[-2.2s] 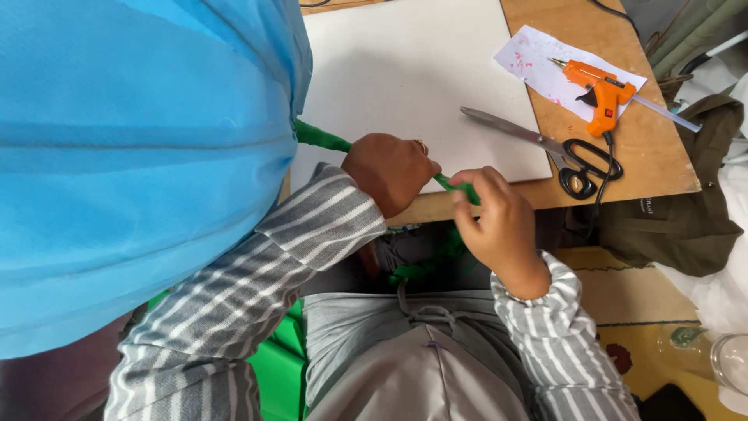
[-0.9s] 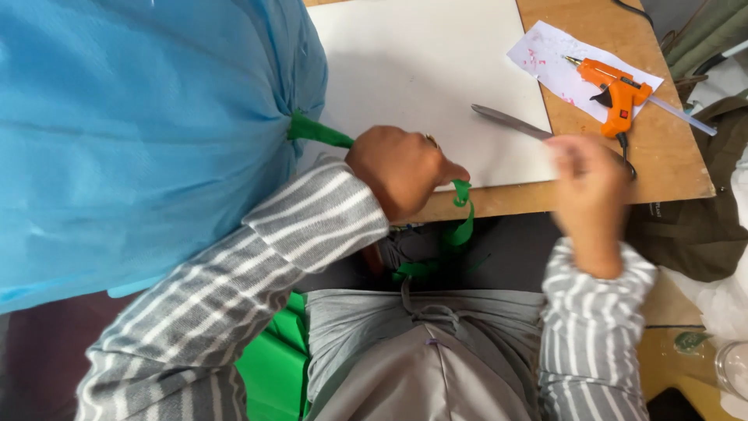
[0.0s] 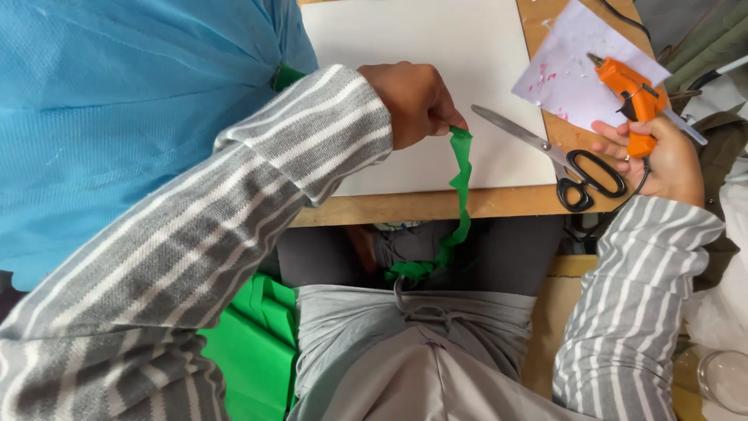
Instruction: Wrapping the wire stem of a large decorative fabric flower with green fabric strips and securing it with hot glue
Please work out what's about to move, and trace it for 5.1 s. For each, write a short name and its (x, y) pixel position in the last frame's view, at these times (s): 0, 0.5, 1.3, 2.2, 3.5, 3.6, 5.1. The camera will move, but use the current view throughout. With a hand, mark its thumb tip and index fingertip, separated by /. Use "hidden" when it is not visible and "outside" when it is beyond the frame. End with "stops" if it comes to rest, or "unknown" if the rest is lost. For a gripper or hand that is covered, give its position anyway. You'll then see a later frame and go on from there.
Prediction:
large blue fabric flower with wire stem: (140, 99) (137, 115) (141, 129) (144, 132) (145, 133) (145, 132) (149, 126)
orange hot glue gun: (633, 96) (678, 93) (548, 175) (544, 204) (553, 203) (548, 203) (612, 93)
white paper slip with pink stains: (587, 70) (570, 85) stops
left hand: (441, 125)/(460, 132) (444, 129)/(461, 132) (447, 128)/(462, 130) (451, 135)/(463, 140) (451, 137)/(462, 139) (451, 137)/(463, 139) (454, 142)/(465, 144)
right hand: (633, 127)/(623, 134) (648, 154)/(642, 118) (558, 211)/(518, 203) (519, 229)/(529, 211) (524, 226)/(530, 218) (522, 228)/(527, 225) (623, 101)/(622, 96)

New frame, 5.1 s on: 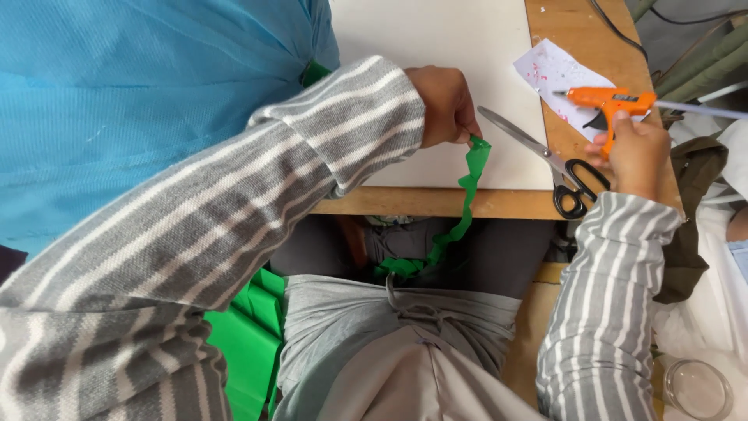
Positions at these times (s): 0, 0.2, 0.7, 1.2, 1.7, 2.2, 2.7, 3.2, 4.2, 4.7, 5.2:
large blue fabric flower with wire stem: (146, 88) (147, 90) (152, 84) (164, 93) (172, 95) (178, 96) (164, 84) (173, 80) (170, 86) (173, 86) (174, 96)
green fabric strip: (466, 210) (468, 211) (471, 207) (489, 229) (487, 210) (485, 222) (462, 229) (459, 233) (454, 233) (448, 217) (486, 250)
orange hot glue gun: (612, 105) (596, 115) (605, 117) stops
left hand: (465, 137)/(475, 140) (465, 134)/(475, 138) (465, 129)/(478, 135) (455, 165)/(466, 170) (445, 195)/(446, 189) (460, 199)/(451, 191) (465, 177)/(473, 177) (464, 179)/(468, 181) (461, 183)/(464, 183) (461, 180)/(466, 179) (457, 193)/(459, 194)
right hand: (623, 114)/(621, 109) (616, 123)/(626, 139) (472, 165)/(469, 163) (493, 190)/(523, 183) (491, 147)/(504, 149) (485, 161)/(494, 155) (526, 190)/(521, 164) (463, 207)/(477, 186) (489, 212)/(546, 176) (465, 209)/(501, 158) (492, 215)/(515, 202)

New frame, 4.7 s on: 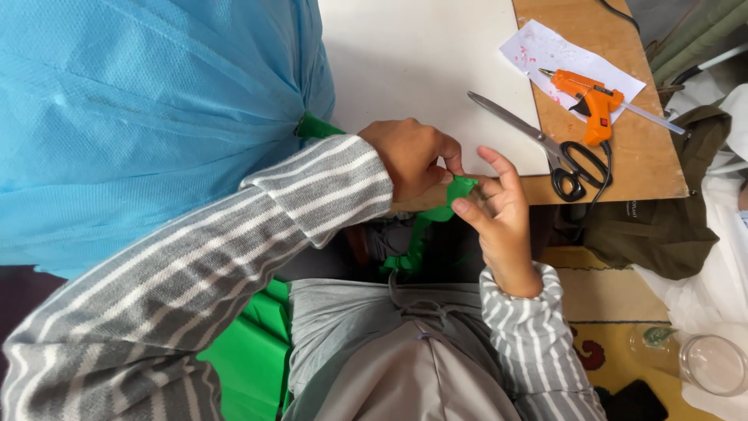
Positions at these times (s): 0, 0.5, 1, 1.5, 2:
large blue fabric flower with wire stem: (152, 108) (155, 117) (156, 120) (154, 123) (153, 125)
green fabric strip: (438, 213) (478, 242) (475, 218) (436, 237) (420, 235)
left hand: (447, 175)/(452, 173) (445, 187)/(448, 189) (439, 208)/(433, 198) (442, 206)/(453, 207) (444, 203)/(454, 200)
right hand: (453, 203)/(486, 149) (481, 208)/(504, 192) (480, 184)/(478, 169) (559, 182)/(571, 156) (455, 198)/(463, 218)

